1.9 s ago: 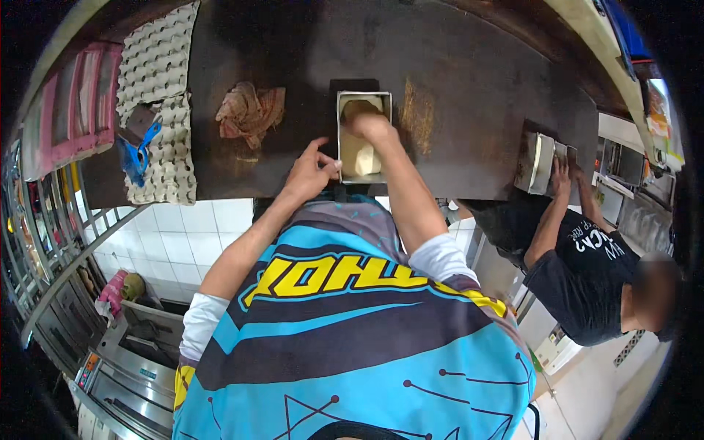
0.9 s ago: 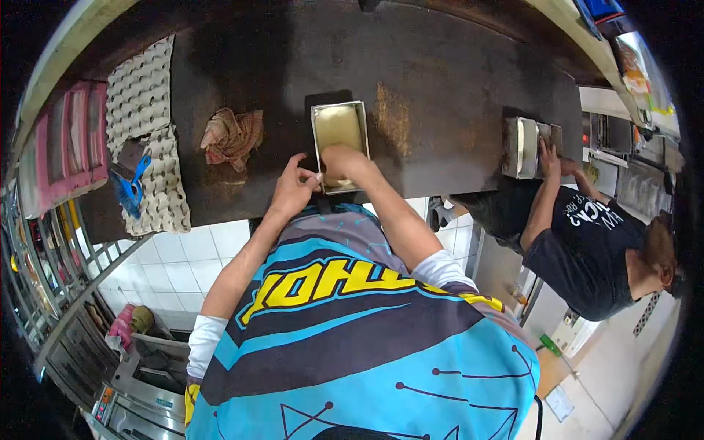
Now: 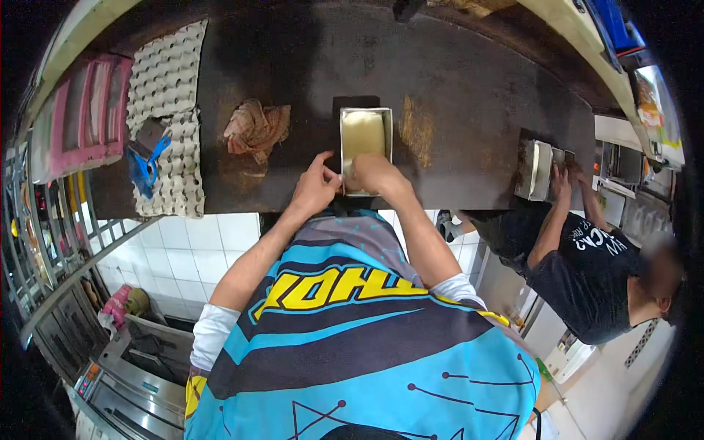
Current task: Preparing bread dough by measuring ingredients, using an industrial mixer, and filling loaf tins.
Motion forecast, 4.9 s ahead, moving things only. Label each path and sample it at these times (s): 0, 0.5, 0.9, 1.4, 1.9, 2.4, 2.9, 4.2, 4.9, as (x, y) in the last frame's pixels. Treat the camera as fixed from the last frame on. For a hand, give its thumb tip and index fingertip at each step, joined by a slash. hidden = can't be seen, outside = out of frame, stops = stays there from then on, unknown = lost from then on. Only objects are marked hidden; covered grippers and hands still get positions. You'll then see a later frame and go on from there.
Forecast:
left hand: (339, 178)/(327, 155) (342, 177)/(331, 154) (341, 179)/(327, 157) (340, 177)/(325, 156) (321, 178)/(310, 165) (340, 169)/(338, 156) (342, 183)/(340, 164) stops
right hand: (356, 180)/(359, 178) (360, 164)/(360, 162) (358, 146)/(356, 143) (348, 143)/(349, 138) (343, 162)/(343, 161) (385, 151)/(384, 149) (351, 173)/(354, 172) (362, 147)/(368, 143) (360, 182)/(364, 179)

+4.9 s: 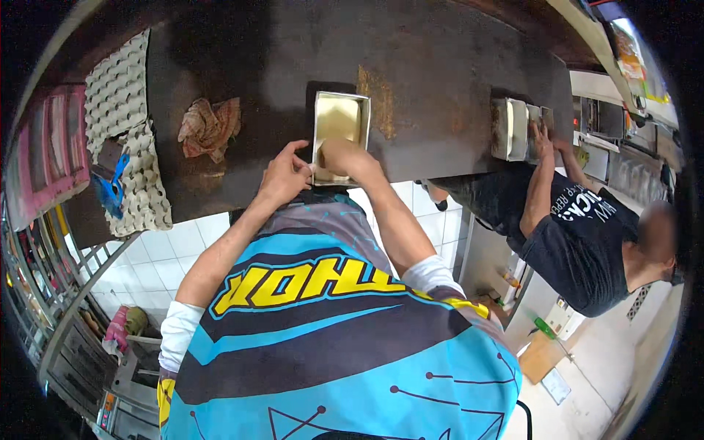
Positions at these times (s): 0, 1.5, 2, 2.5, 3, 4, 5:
metal loaf tin with dough: (341, 139) (341, 142) (341, 141) (342, 139) (347, 137) (346, 133) (320, 118)
left hand: (312, 166)/(306, 144) (311, 166)/(304, 144) (310, 169)/(304, 147) (311, 169)/(304, 146) (315, 166)/(306, 145) (317, 157)/(316, 132) (278, 151)/(269, 130)
right hand: (327, 163)/(331, 159) (320, 171)/(328, 166) (322, 169)/(326, 164) (326, 151)/(326, 148) (333, 137)/(334, 137) (337, 116)/(339, 112) (308, 131)/(312, 130)

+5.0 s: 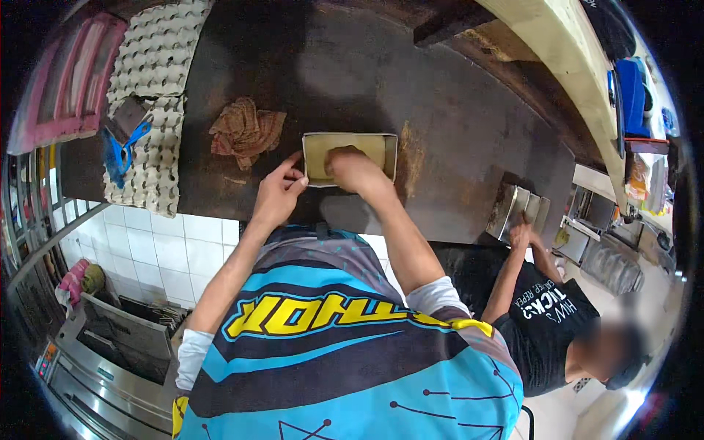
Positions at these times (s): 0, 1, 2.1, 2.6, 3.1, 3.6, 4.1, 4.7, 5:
metal loaf tin with dough: (350, 159) (325, 143) (337, 141) (335, 145) (337, 146) (343, 157) stops
left hand: (303, 180)/(299, 155) (285, 115)/(289, 107) (293, 113)/(300, 107) (292, 116)/(300, 109) (291, 117)/(299, 110) (307, 126)/(313, 119) (308, 124)/(314, 117) (309, 127)/(310, 121) (306, 126)/(308, 121)
right hand: (333, 167)/(336, 166) (328, 152)/(319, 143) (313, 132)/(309, 126) (324, 142)/(322, 140) (314, 137)/(309, 133) (335, 167)/(332, 164) (343, 171)/(343, 168) (324, 148)/(320, 144) (317, 141)/(315, 141)

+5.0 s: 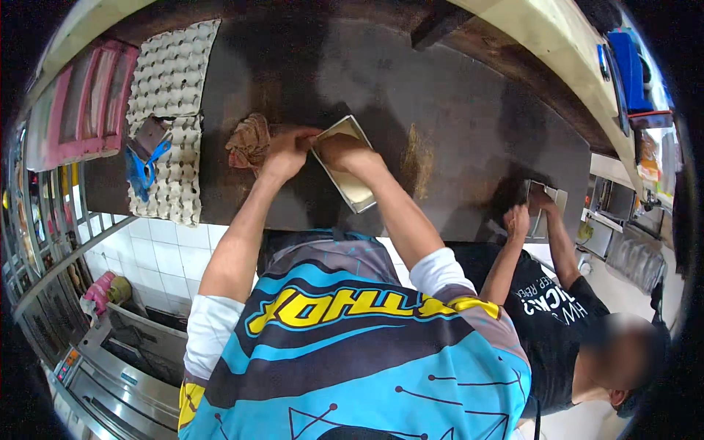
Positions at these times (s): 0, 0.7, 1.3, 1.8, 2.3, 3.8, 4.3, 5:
metal loaf tin with dough: (349, 163) (347, 164) (366, 191) (361, 192) (366, 192) (355, 210) stops
left hand: (313, 138)/(315, 133) (309, 138)/(314, 131) (321, 196)/(322, 178) (318, 196)/(318, 177) (318, 198)/(317, 179) (354, 197)/(356, 182) (479, 216)/(495, 183) (505, 248)/(529, 222)
right hand: (326, 151)/(325, 152) (320, 149)/(319, 147) (336, 191)/(339, 188) (330, 190)/(335, 188) (339, 201)/(343, 198) (379, 194)/(397, 142) (516, 244)/(585, 164) (538, 267)/(597, 212)

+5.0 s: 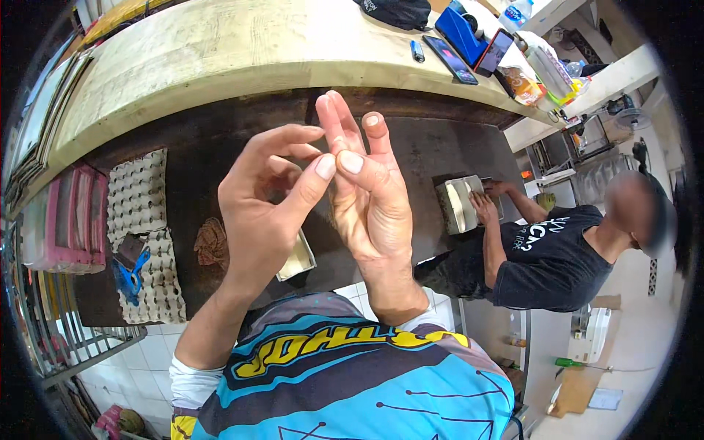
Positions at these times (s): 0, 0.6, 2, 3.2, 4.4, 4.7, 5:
left hand: (327, 168)/(325, 147) (294, 186)/(309, 165) (290, 194)/(302, 174) (260, 181)/(247, 148) outside outside (316, 12)/outside
right hand: (348, 161)/(374, 116) (328, 180)/(377, 135) (322, 187)/(377, 150) (280, 177)/(320, 103) unknown

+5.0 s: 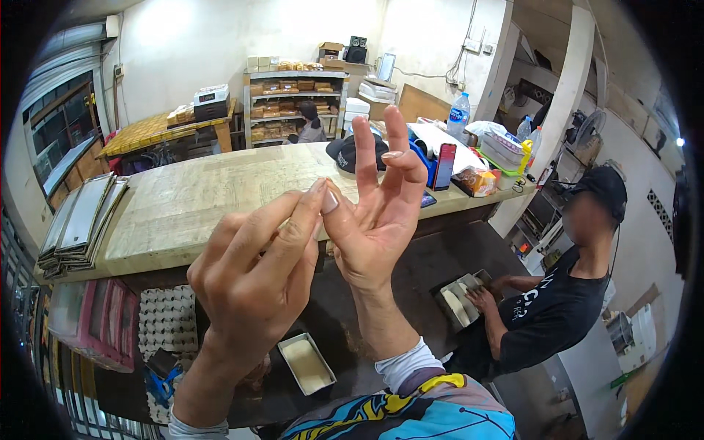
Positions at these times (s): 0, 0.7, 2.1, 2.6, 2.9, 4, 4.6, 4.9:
left hand: (299, 233)/(312, 201) (318, 243)/(330, 218) (292, 236)/(290, 213) (265, 288)/(270, 288) (287, 368)/(280, 366) (305, 391)/(294, 384) stops
right hand: (326, 197)/(394, 150) (342, 215)/(402, 167) (317, 235)/(355, 180) (287, 286)/(299, 252) (315, 368)/(319, 368) (311, 379)/(313, 378) (316, 388)/(316, 386) (319, 393)/(320, 389)

